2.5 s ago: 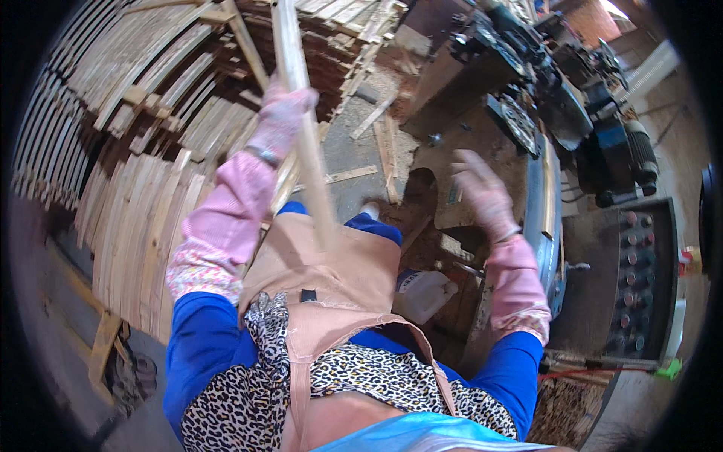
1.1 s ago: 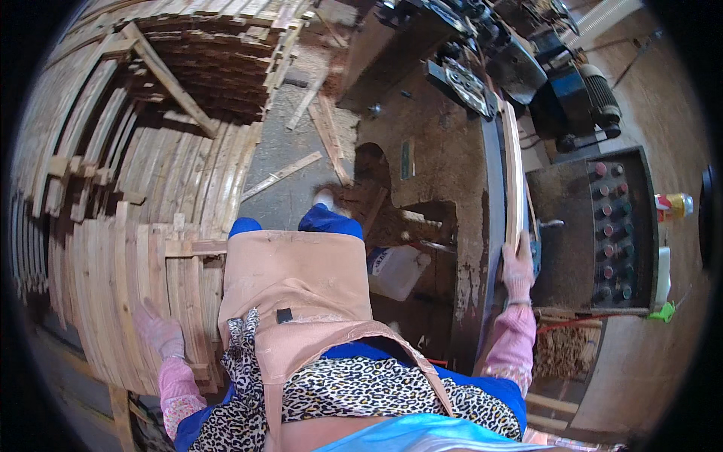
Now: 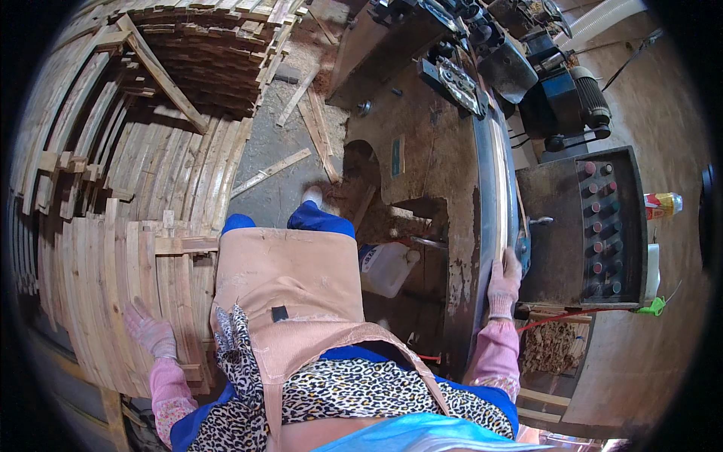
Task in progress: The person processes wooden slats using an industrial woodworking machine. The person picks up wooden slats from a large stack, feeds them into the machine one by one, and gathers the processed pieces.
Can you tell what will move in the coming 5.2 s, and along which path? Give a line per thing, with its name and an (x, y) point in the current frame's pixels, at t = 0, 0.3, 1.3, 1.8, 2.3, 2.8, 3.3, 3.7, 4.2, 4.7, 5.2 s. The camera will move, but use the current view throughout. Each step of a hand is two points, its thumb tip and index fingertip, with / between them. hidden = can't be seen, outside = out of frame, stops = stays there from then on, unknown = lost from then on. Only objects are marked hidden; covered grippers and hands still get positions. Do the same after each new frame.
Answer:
pair of wooden slats: (500, 186) (497, 139) hidden hidden hidden hidden hidden hidden hidden hidden hidden
pair of wooden slats: hidden (131, 274) (519, 163) (501, 153) (499, 152) (502, 137) hidden hidden hidden hidden hidden
pair of wooden slats: hidden hidden hidden hidden (131, 268) (287, 99) (501, 184) (520, 106) (500, 185) (503, 135) hidden
pair of wooden slats: hidden hidden hidden hidden hidden hidden hidden hidden (117, 285) (175, 140) (506, 174)
left hand: (160, 322)/(133, 298) (149, 303)/(124, 285) (243, 196)/(240, 187) (155, 254)/(128, 233) (143, 307)/(118, 285) (285, 70)/(283, 74) (255, 185)/(249, 179) (213, 204)/(193, 187) (131, 320)/(114, 297) (199, 144)/(186, 128) (301, 154)/(294, 138)
right hand: (499, 257)/(511, 246) (501, 184)/(510, 175) (502, 223)/(519, 213) (498, 217)/(510, 205) (499, 200)/(510, 190) (370, 210)/(376, 158) (496, 255)/(514, 240) (504, 163)/(519, 155) (499, 262)/(510, 250) (468, 150)/(474, 141) (481, 268)/(504, 243)

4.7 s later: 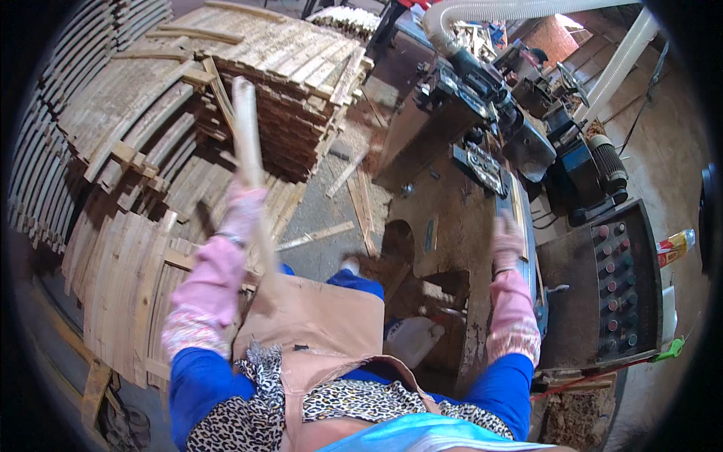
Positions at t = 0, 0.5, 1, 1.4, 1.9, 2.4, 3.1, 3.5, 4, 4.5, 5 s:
pair of wooden slats: (252, 181) (514, 237) (544, 188) (523, 254) (526, 220) (514, 202) hidden hidden hidden hidden hidden
pair of wooden slats: hidden hidden hidden (152, 281) (204, 226) (416, 162) (547, 195) (525, 241) (518, 281) (510, 208) hidden
pair of wooden slats: hidden hidden hidden hidden hidden hidden hidden hidden hidden (148, 273) (401, 168)
left hand: (265, 192)/(255, 177) (347, 219)/(342, 206) (240, 250)/(226, 239) (153, 304)/(138, 282) (186, 275)/(170, 252) (426, 176)/(419, 161) (233, 246)/(227, 238) (125, 243)/(106, 241) (105, 275)/(93, 280) (152, 289)/(135, 283) (397, 165)/(400, 164)
right hand: (488, 224)/(494, 217) (495, 328)/(519, 306) (529, 238)/(540, 231) (517, 319)/(527, 312) (513, 252)/(522, 243) (426, 277)/(450, 242) (524, 251)/(538, 247) (526, 300)/(534, 294) (519, 344)/(535, 339) (504, 223)/(513, 218) (427, 275)/(451, 234)

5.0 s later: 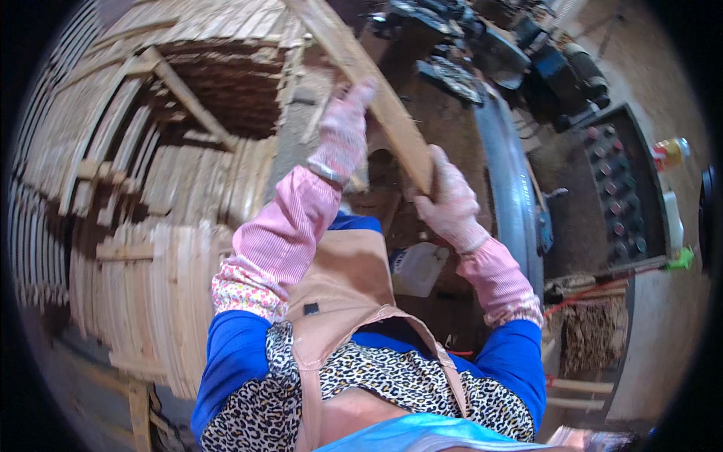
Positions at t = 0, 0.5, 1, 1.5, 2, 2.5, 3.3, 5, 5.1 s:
pair of wooden slats: (367, 85) (532, 157) (518, 110) (511, 144) (494, 135) hidden hidden hidden hidden
pair of wooden slats: hidden hidden hidden (195, 285) (260, 149) (516, 185) (518, 93) (521, 78) (518, 79)
left hand: (364, 86)/(369, 86) (299, 221)/(295, 217) (224, 282)/(197, 259) (219, 307)/(193, 287) (257, 111)/(255, 101) (305, 167)/(303, 161) (215, 307)/(186, 282) (205, 311)/(183, 286) (205, 311)/(183, 286)
right hand: (421, 199)/(438, 150) (524, 222)/(544, 208) (514, 180)/(526, 166) (520, 206)/(526, 197) (431, 159)/(432, 134) (510, 285)/(532, 261) (512, 161)/(531, 148) (512, 137)/(526, 130) (511, 136)/(527, 129)

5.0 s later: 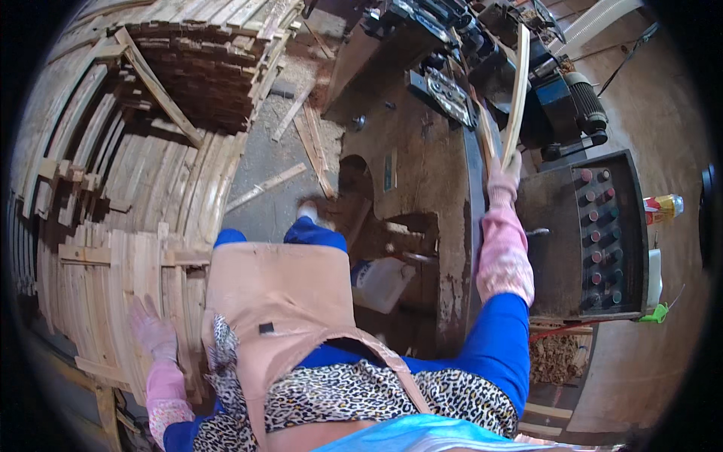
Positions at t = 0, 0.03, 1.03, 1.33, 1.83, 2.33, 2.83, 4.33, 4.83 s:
pair of wooden slats: (517, 99) (514, 100) (520, 70) (507, 98) (495, 153) (493, 141) hidden hidden hidden
pair of wooden slats: hidden hidden hidden hidden (144, 300) (257, 135) (493, 214) (487, 155) hidden
pair of wooden slats: hidden hidden hidden hidden hidden hidden hidden (194, 158) (493, 201)
left hand: (164, 321)/(142, 295) (165, 321)/(142, 295) (167, 325)/(141, 296) (167, 323)/(143, 296) (169, 322)/(141, 295) (250, 98)/(238, 85) (264, 187)/(257, 177) (203, 143)/(198, 143) (314, 173)/(303, 147)
right hand: (495, 158)/(511, 152) (494, 156)/(512, 151) (491, 128)/(506, 129) (494, 159)/(511, 153) (494, 214)/(499, 210) (339, 231)/(340, 183) (486, 285)/(506, 267) (438, 165)/(443, 146) (481, 283)/(501, 263)

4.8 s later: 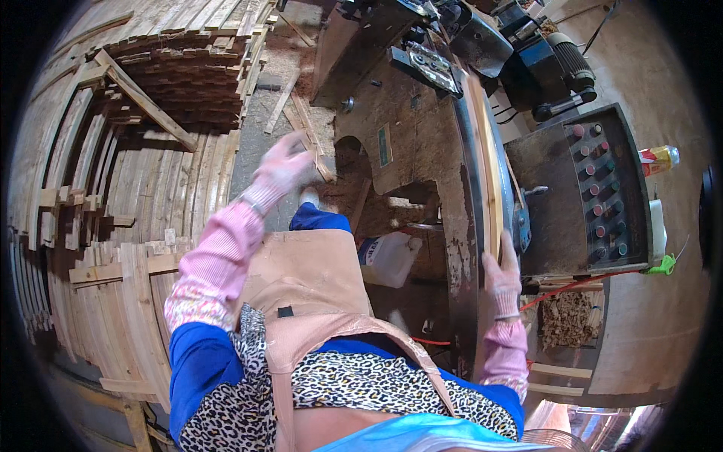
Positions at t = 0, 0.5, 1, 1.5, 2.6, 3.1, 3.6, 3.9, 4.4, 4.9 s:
pair of wooden slats: (488, 164) (492, 71) (491, 165) (481, 111) hidden hidden hidden hidden hidden hidden
pair of wooden slats: (139, 305) (139, 305) (139, 313) (134, 214) (537, 114) (487, 143) (478, 111) (472, 116) hidden hidden
pair of wooden slats: hidden hidden hidden hidden (256, 173) (231, 179) (213, 192) (191, 174) (472, 132) (500, 119)
left hand: (307, 156)/(293, 133) (227, 222)/(209, 208) (160, 345)/(126, 329) (153, 218)/(147, 210) (252, 162)/(250, 160) (237, 171)/(234, 171) (222, 182)/(224, 185) (204, 154)/(205, 156) (311, 160)/(307, 144) (221, 221)/(215, 213)
right hand: (485, 247)/(503, 225) (490, 132)/(503, 124) (497, 245)/(506, 234) (488, 149)/(493, 143) (503, 168)/(522, 158) (490, 212)/(500, 198) (488, 152)/(497, 143) (417, 126)/(418, 104) (481, 239)/(497, 213) (496, 186)/(510, 173)

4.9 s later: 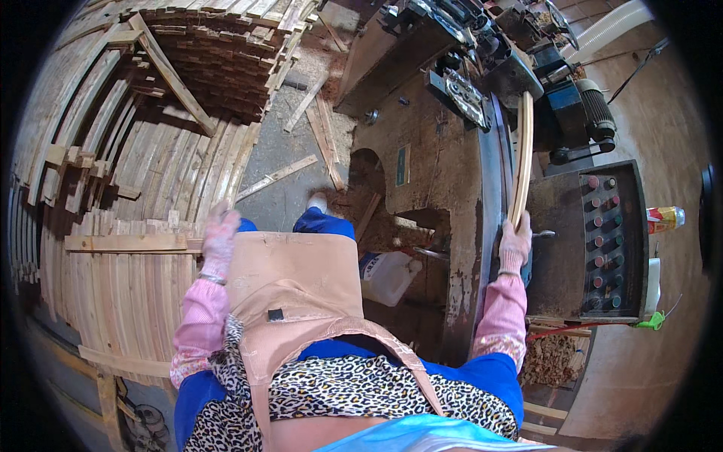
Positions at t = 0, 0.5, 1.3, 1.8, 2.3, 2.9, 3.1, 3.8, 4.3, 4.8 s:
pair of wooden slats: (523, 160) (549, 152) (503, 199) (498, 165) hidden hidden hidden hidden hidden hidden
pair of flat wooden slats: (133, 243) (133, 243) (144, 249) (188, 252) (503, 161) (570, 116) (555, 124) (504, 158) (505, 165) hidden
pair of flat wooden slats: (128, 364) (128, 364) (128, 364) (128, 364) (128, 364) (128, 364) (142, 369) (126, 347) (259, 138) (508, 220)
left hand: (233, 213)/(227, 204) (214, 221)/(205, 212) (137, 233)/(117, 248) (197, 213)/(162, 204) (404, 189)/(389, 137) (155, 251)/(136, 246) (124, 321)/(112, 333) (126, 341)/(127, 354) (254, 124)/(229, 100) (230, 214)/(219, 200)
right hand: (508, 224)/(523, 213) (520, 213)/(538, 206) (504, 270)/(514, 260) (435, 169)/(438, 151) (483, 267)/(501, 239) (531, 168)/(550, 164) (519, 188)/(536, 180) (504, 217)/(507, 213) (351, 218)/(356, 166) (493, 292)/(515, 276)

